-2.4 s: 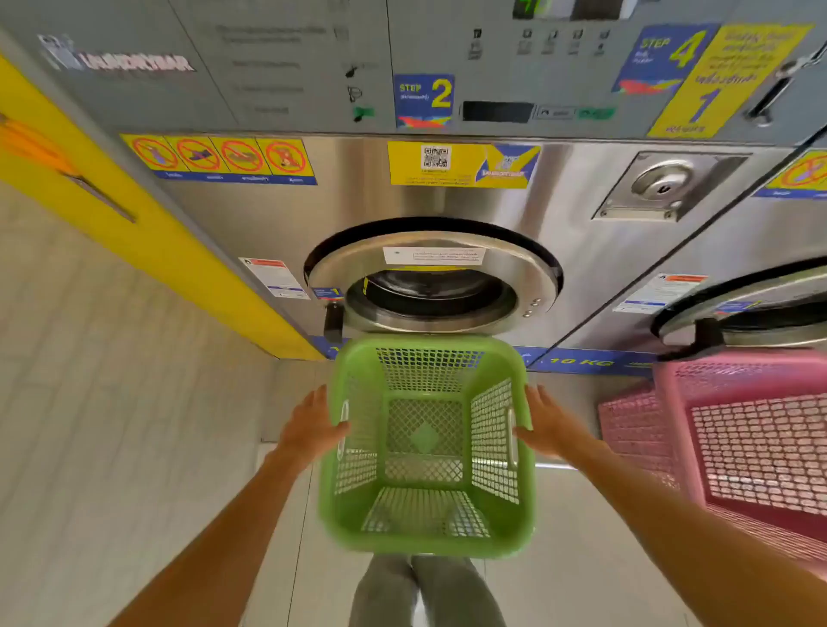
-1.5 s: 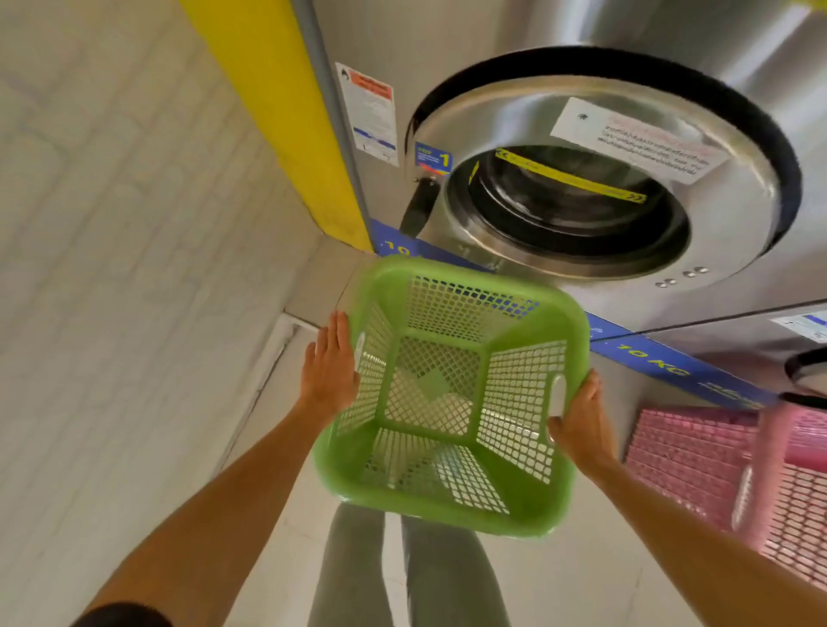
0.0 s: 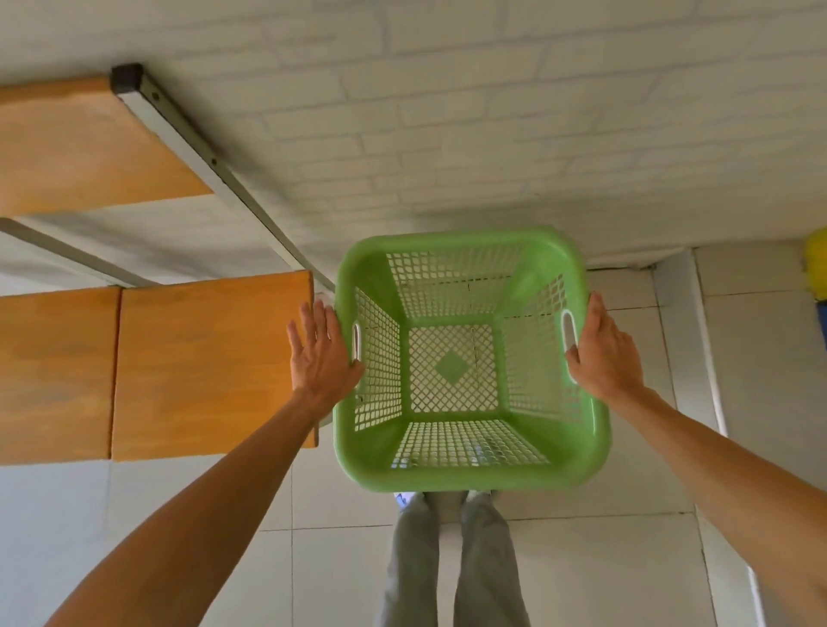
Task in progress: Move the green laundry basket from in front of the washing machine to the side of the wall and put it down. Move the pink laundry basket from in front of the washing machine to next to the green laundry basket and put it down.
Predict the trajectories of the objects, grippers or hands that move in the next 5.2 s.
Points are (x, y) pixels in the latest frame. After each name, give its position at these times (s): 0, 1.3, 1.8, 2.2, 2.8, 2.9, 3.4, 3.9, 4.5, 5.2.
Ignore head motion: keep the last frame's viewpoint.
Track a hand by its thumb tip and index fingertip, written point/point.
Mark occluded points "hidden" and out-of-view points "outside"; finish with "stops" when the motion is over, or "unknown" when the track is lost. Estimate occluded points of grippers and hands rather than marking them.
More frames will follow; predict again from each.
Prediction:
green laundry basket: (465, 362) (437, 361) (417, 350) stops
left hand: (362, 363)/(324, 310) (351, 368)/(340, 315) (350, 392)/(336, 311) (615, 519)/(627, 371) unknown
right hand: (568, 350)/(594, 297) (520, 367)/(532, 315) (578, 405)/(627, 356) outside unknown

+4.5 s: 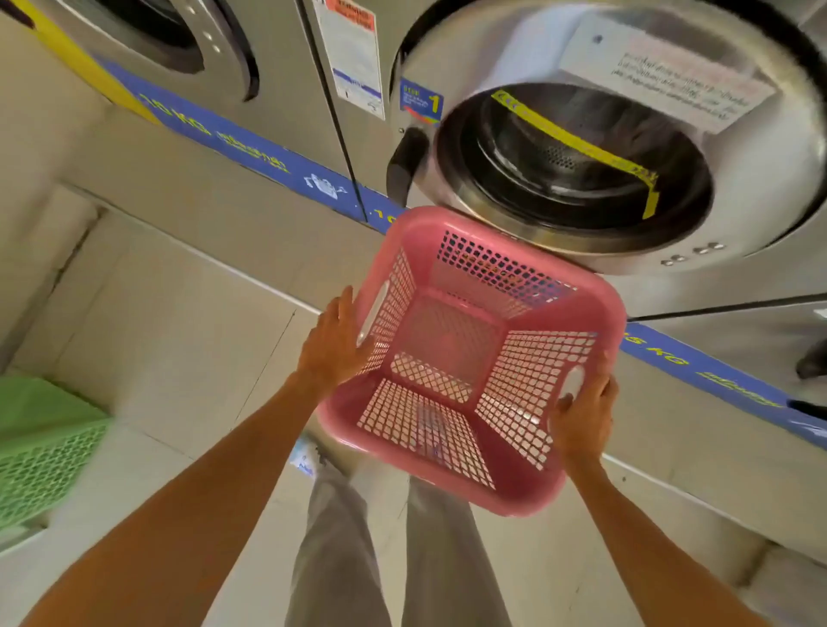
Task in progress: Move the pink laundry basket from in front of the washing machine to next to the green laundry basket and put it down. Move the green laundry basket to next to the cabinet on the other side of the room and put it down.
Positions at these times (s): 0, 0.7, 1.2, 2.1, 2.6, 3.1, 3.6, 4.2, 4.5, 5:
green laundry basket: (41, 446) (41, 446) (41, 446) (41, 446) (41, 446) (41, 446) (41, 446) (41, 446) outside outside
pink laundry basket: (465, 359) (418, 413) (261, 412) (29, 344) (33, 301) (27, 290) (17, 281) stops
left hand: (376, 335)/(346, 291) (266, 439)/(246, 411) (41, 548)/(17, 530) outside outside outside outside outside outside outside
right hand: (568, 403)/(605, 357) (507, 418)/(535, 370) (238, 363)/(262, 333) outside (24, 224)/(4, 200) (41, 220)/(32, 196) outside outside outside outside

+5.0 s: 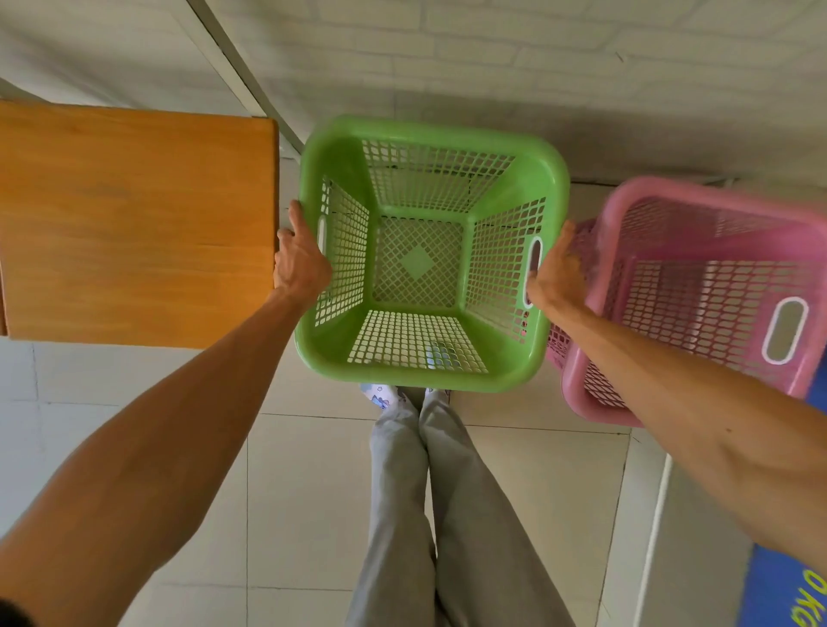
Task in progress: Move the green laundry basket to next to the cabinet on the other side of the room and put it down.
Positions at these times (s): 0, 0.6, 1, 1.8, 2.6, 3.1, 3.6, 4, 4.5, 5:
green laundry basket: (429, 255) (446, 269) outside hidden outside outside outside outside outside outside
left hand: (312, 263)/(291, 201) (172, 309)/(41, 171) unknown
right hand: (537, 278)/(571, 219) (732, 179)/(804, 72) unknown

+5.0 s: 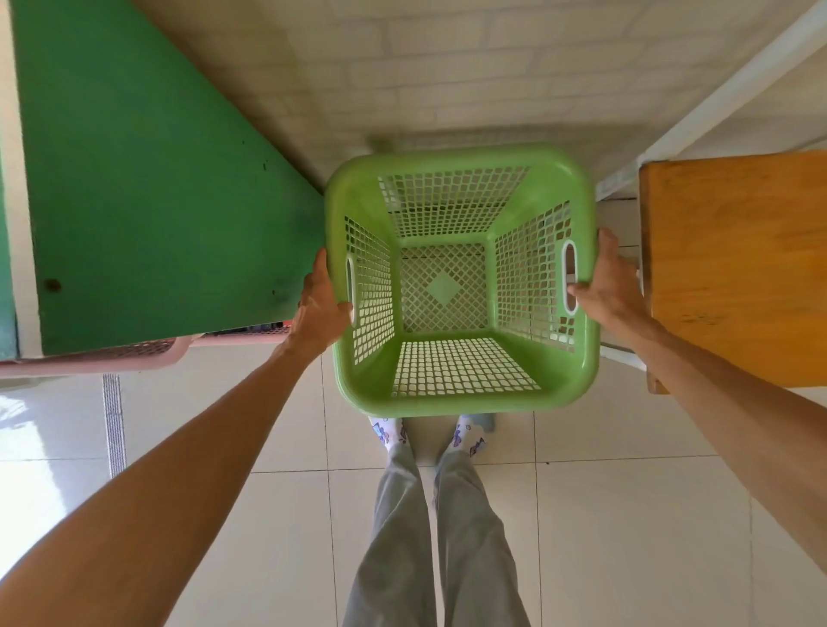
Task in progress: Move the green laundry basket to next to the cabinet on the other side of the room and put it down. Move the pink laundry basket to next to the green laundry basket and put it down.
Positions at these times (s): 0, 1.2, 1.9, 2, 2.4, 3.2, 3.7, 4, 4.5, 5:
left hand: (346, 308)/(320, 250) (345, 449)/(252, 322) unknown
right hand: (572, 291)/(587, 238) (698, 435)/(756, 373) unknown

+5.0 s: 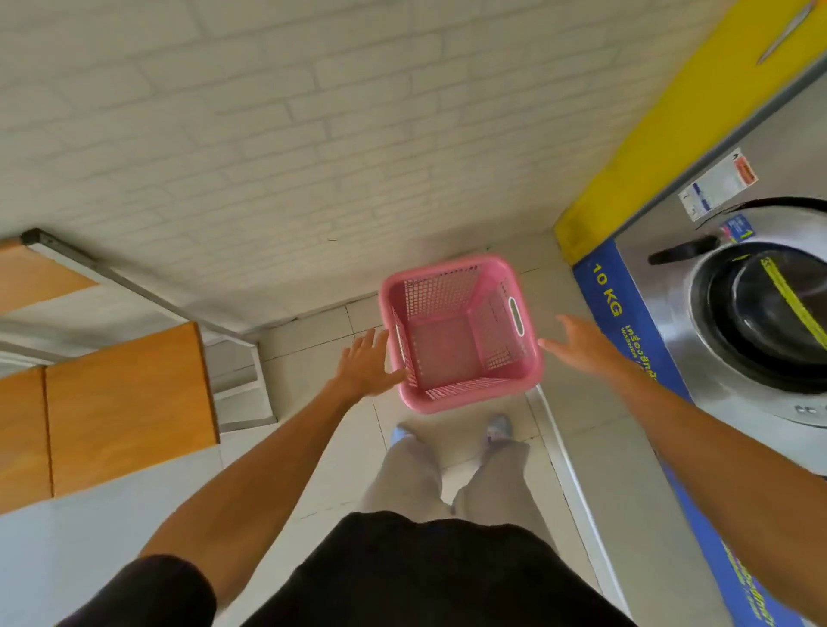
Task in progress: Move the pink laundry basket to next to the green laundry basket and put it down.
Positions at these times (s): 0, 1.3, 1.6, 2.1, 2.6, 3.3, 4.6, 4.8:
pink laundry basket: (459, 334) (452, 341) (422, 350) (205, 511) outside outside outside outside
left hand: (408, 372)/(385, 328) (387, 361)/(372, 346) (353, 379)/(318, 367) outside outside outside outside outside
right hand: (537, 342)/(561, 317) (516, 307)/(514, 286) (495, 295)/(488, 270) (243, 412)/(172, 375) outside outside outside outside

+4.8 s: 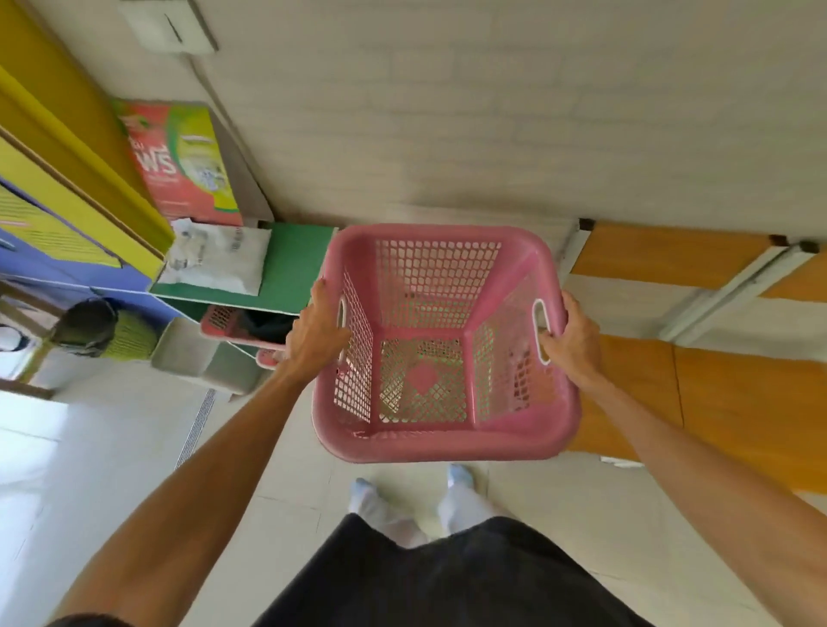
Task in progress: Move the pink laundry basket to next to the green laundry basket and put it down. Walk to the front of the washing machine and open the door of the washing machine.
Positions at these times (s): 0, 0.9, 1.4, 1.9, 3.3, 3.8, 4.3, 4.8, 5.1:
pink laundry basket: (443, 344) (430, 332) (434, 357) (435, 361) (439, 388) (439, 388) (439, 388) hidden hidden
left hand: (339, 339)/(326, 287) (353, 313)/(360, 274) (375, 348)/(369, 319) (378, 357)/(374, 326) (373, 351)/(350, 319) (521, 420)/(505, 350) outside outside outside
right hand: (537, 332)/(555, 294) (510, 340)/(533, 318) (493, 368)/(508, 348) (491, 375)/(506, 355) (515, 357)/(544, 352) (745, 495)/(770, 475) outside outside outside

